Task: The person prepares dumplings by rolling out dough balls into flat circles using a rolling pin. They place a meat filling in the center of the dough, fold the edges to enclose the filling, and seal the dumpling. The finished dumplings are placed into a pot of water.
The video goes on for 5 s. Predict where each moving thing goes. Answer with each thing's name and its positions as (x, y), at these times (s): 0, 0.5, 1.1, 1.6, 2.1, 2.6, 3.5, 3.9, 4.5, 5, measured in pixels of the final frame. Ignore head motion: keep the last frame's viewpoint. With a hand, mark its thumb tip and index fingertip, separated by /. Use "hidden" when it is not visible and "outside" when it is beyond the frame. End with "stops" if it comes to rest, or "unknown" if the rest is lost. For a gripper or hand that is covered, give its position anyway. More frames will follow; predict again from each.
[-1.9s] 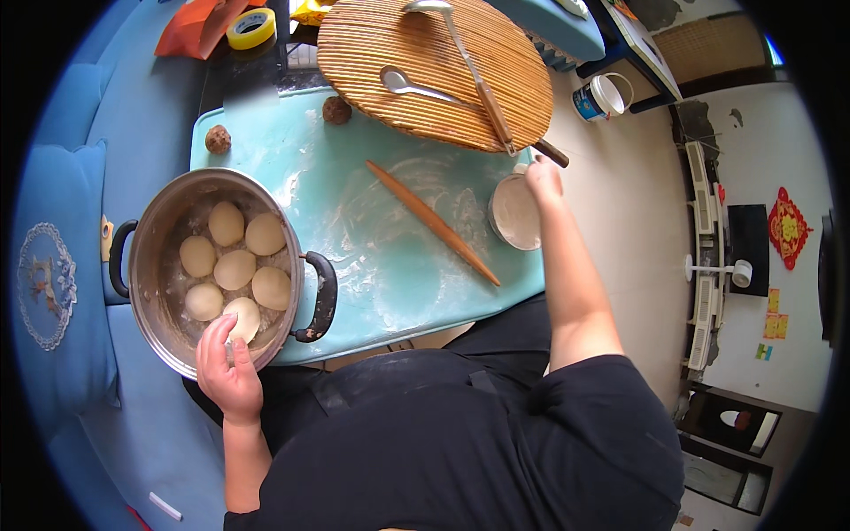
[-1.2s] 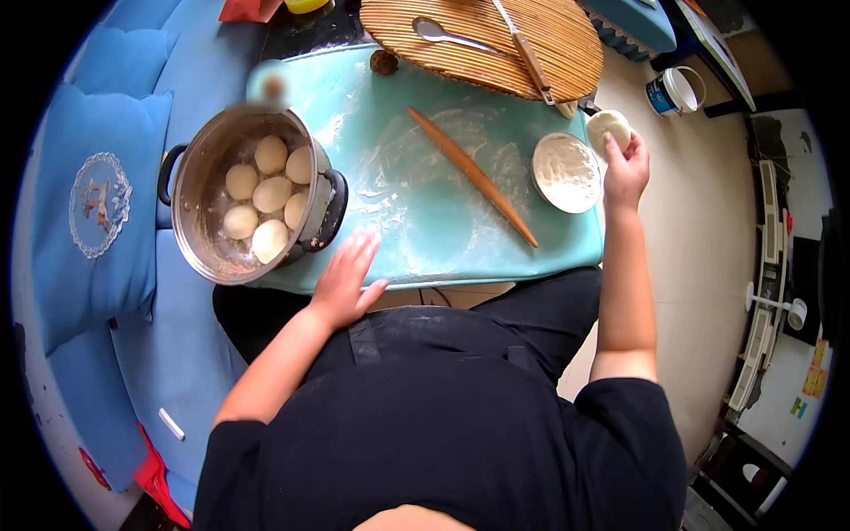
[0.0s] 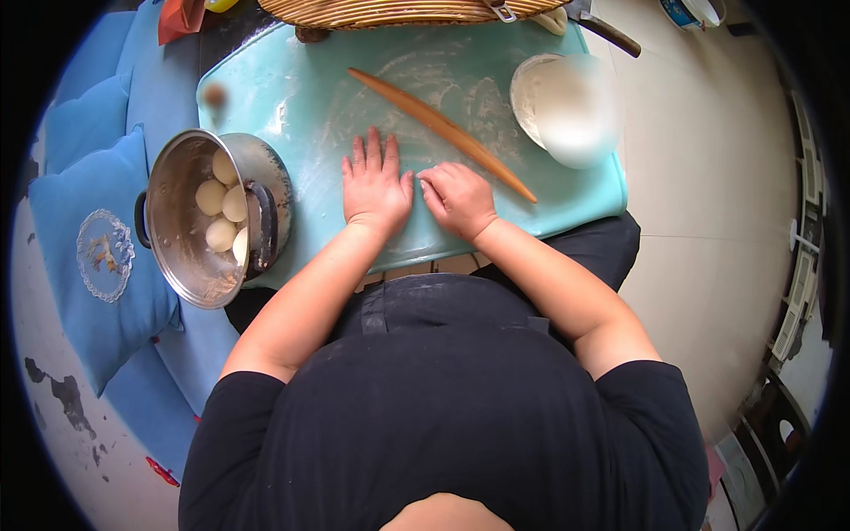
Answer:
wooden rolling pin: (446, 129) (446, 129) (447, 124) (419, 188) (417, 163) (413, 141) (433, 121) (412, 182) (413, 154) (418, 164)
left hand: (407, 172)/(390, 135) (406, 175)/(399, 139) (388, 190)/(374, 171) (368, 172)/(361, 144) (371, 137)/(360, 111) (364, 201)/(359, 185) (393, 197)/(399, 161) (369, 184)/(346, 149) (378, 174)/(372, 135) (373, 186)/(356, 152)
right hand: (426, 185)/(425, 179) (428, 177)/(427, 171) (462, 148)/(464, 124) (436, 194)/(437, 166) (433, 174)/(440, 134) (449, 172)/(457, 157) (450, 140)/(464, 126) (440, 198)/(444, 177) (446, 172)/(446, 148) (452, 188)/(460, 173)

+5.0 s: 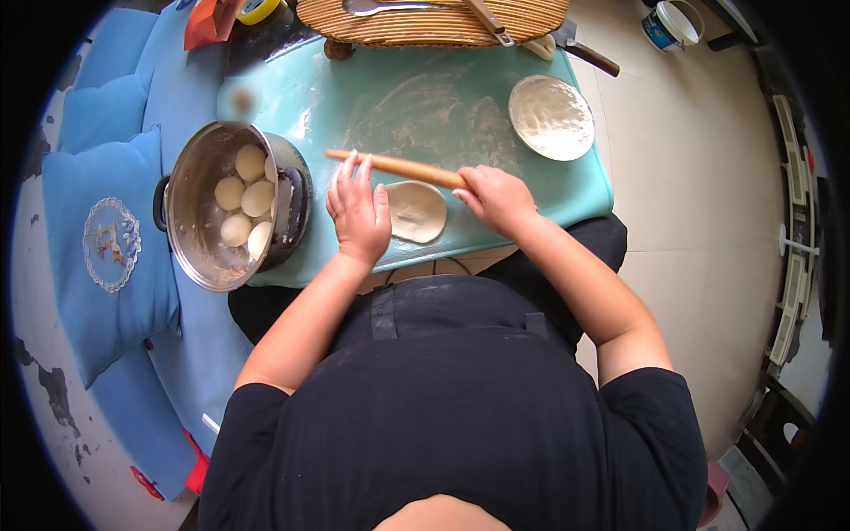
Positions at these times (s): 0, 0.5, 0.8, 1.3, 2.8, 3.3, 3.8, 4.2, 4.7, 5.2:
wooden rolling pin: (428, 173) (420, 176) (421, 181) (414, 178) (451, 135) (434, 172) (436, 155) (439, 173) (454, 136) (444, 157)
left hand: (388, 191)/(373, 160) (383, 194)/(373, 163) (382, 198)/(373, 167) (374, 190)/(365, 162) (414, 211)/(407, 177) (402, 158)/(392, 130) (401, 183)/(395, 150) (421, 221)/(410, 177) (395, 188)/(378, 174) (418, 194)/(412, 188)
right hand: (458, 194)/(464, 181) (441, 177)/(442, 151) (446, 188)/(444, 162) (433, 185)/(436, 163) (469, 162)/(476, 149) (454, 172)/(460, 146) (458, 170)/(465, 154) (459, 190)/(468, 176) (480, 163)/(481, 152) (448, 184)/(443, 196)

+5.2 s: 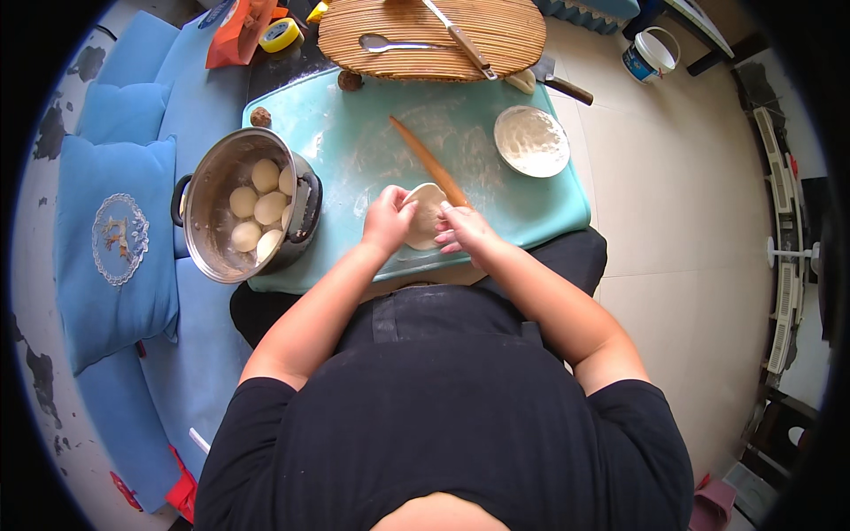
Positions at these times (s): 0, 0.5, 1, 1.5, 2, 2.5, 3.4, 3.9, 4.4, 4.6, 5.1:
dumpling dough wrapper: (424, 216) (344, 206) (285, 229) (216, 208) (159, 194) (152, 194) (149, 230) (228, 304) (266, 316) (257, 318) (263, 330)
brown meat filling ball: (349, 81) (349, 81) (349, 81) (349, 81) (361, 85) (387, 81) (307, 175) (313, 259) (348, 252) (341, 251) (342, 262)
left hand: (416, 210)/(411, 205) (348, 179)/(378, 157) (331, 171)/(361, 139) (271, 191)/(303, 155) (214, 233)/(239, 200) (215, 232)/(240, 198) (242, 210)/(265, 175) (292, 217)/(316, 185) (309, 224)/(342, 198) (305, 221)/(336, 193) (295, 230)/(338, 204)
right hand: (443, 201)/(438, 214) (395, 223)/(382, 186) (361, 271)/(346, 200) (357, 152)/(339, 134) (359, 97)/(358, 70) (374, 90)/(394, 68) (324, 207)/(306, 148) (298, 240)/(281, 211) (323, 205)/(303, 193) (297, 208)/(289, 169) (311, 204)/(299, 186)

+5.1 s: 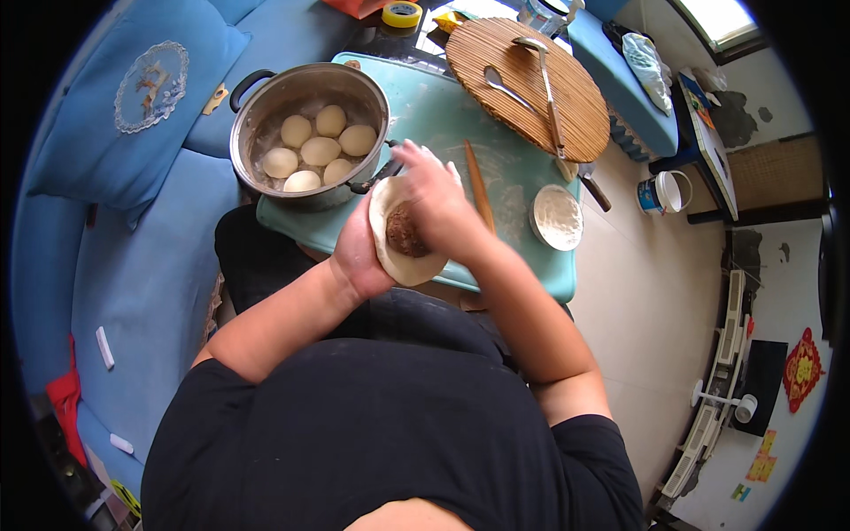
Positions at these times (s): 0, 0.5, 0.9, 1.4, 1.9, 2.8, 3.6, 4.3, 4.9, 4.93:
dumpling dough wrapper: (405, 232) (406, 242) (407, 243) (414, 249) (417, 248) (412, 257) (407, 267) (410, 259) (412, 228) (412, 228)
brown meat filling ball: (408, 230) (405, 237) (407, 243) (412, 248) (416, 241) (412, 250) (412, 260) (415, 251) (416, 227) (416, 227)
left hand: (377, 179)/(432, 181) (390, 201)/(427, 207) (405, 220)/(416, 212) (408, 224)/(425, 221) (412, 224)/(423, 209) (406, 224)/(423, 219) (412, 215)/(430, 234) (420, 228)/(434, 226) (412, 214)/(426, 217) (414, 214)/(429, 216)
right hand: (419, 166)/(403, 147) (432, 212)/(433, 208) (433, 218)/(433, 210) (432, 218)/(437, 214) (434, 219)/(432, 206) (434, 224)/(431, 214) (430, 239)/(428, 233) (438, 232)/(432, 219) (446, 227)/(450, 221) (444, 228)/(448, 220)

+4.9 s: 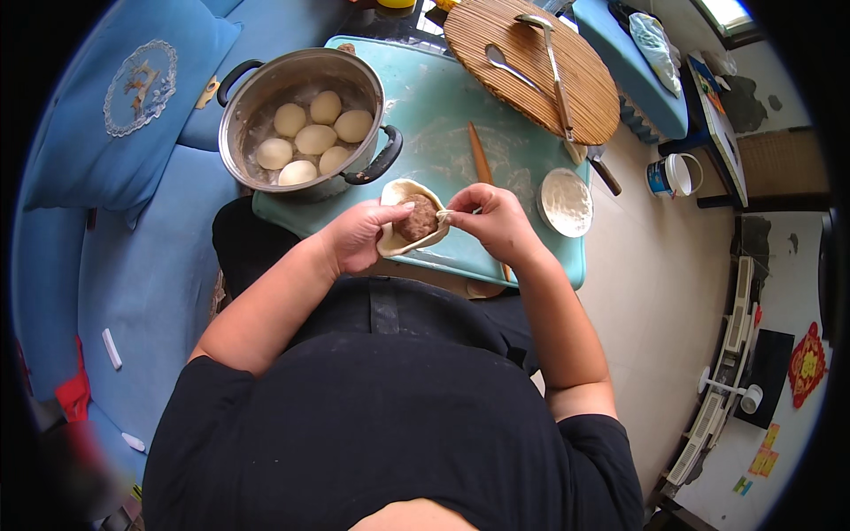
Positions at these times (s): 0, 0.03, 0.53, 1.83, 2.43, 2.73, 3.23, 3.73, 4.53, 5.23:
dumpling dough wrapper: (413, 218) (413, 218) (413, 226) (417, 230) (414, 240) (416, 244) (416, 245) (414, 241) (413, 261) (416, 244)
brown meat filling ball: (416, 218) (415, 218) (416, 224) (417, 232) (412, 242) (412, 245) (414, 245) (411, 239) (410, 257) (414, 240)
left hand: (412, 203)/(428, 205) (413, 204)/(430, 205) (419, 215)/(429, 196) (418, 212)/(434, 205) (420, 216)/(439, 215) (424, 214)/(441, 218) (422, 216)/(438, 222) (411, 208)/(429, 216) (428, 218)/(439, 238) (419, 221)/(433, 215)
right hand: (449, 217)/(454, 210) (447, 217)/(451, 209) (442, 223)/(442, 210) (448, 228)/(445, 214) (442, 238)/(442, 224) (444, 232)/(443, 225) (449, 243)/(450, 233) (451, 236)/(452, 225) (438, 249)/(437, 239) (441, 239)/(436, 220)

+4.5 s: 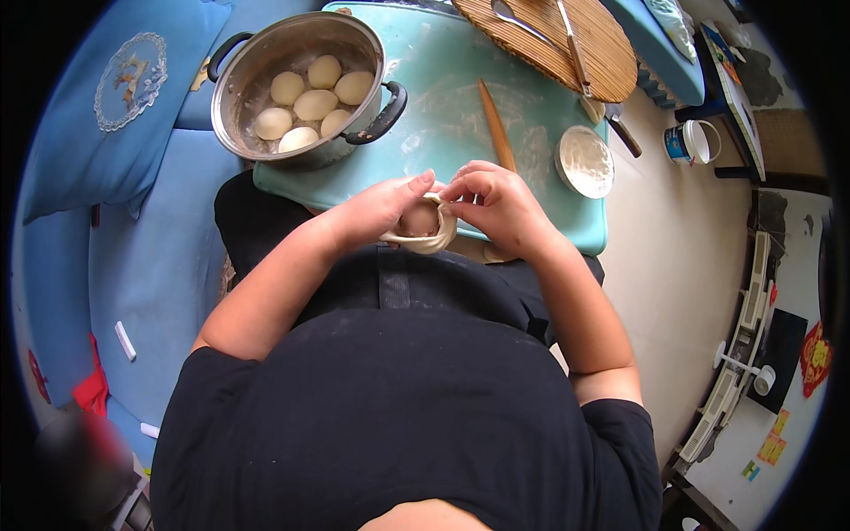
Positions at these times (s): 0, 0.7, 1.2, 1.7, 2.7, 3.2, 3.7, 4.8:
dumpling dough wrapper: (424, 223) (426, 205) (426, 195) (425, 193) (424, 207) (423, 219) (427, 193) (429, 192)
brown meat filling ball: (420, 219) (423, 201) (423, 189) (424, 189) (424, 201) (424, 217) (433, 179) (440, 186)
left hand: (437, 175)/(451, 198) (427, 180)/(443, 173) (410, 163)/(428, 162) (417, 166)/(421, 161) (427, 197)/(437, 178) (427, 202)/(440, 174) (424, 182)/(428, 166) (404, 146)/(433, 167)
right hand: (450, 209)/(449, 198) (453, 199)/(447, 178) (456, 194)/(457, 186) (455, 194)/(459, 187) (452, 202)/(453, 192) (450, 210)/(445, 191) (461, 187)/(463, 180) (463, 188)/(466, 180)

